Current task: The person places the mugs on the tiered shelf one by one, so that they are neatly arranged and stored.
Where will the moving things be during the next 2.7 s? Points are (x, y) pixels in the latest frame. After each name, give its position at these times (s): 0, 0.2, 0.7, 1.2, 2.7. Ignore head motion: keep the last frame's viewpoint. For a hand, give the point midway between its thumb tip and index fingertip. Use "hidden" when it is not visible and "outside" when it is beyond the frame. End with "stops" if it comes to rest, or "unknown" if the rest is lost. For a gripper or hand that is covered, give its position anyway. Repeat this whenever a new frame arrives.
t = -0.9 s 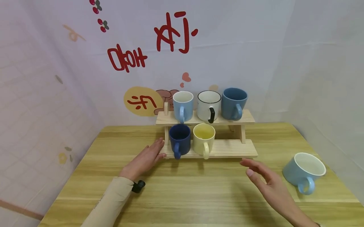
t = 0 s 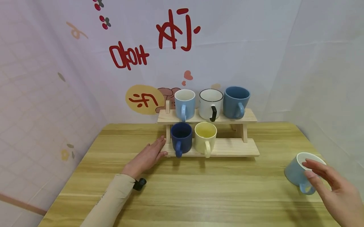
large light blue mug with white interior: (305, 171) (305, 171) (305, 171) (307, 171) (294, 152)
right hand: (309, 168) (323, 170) (338, 180) (313, 187) (304, 171)

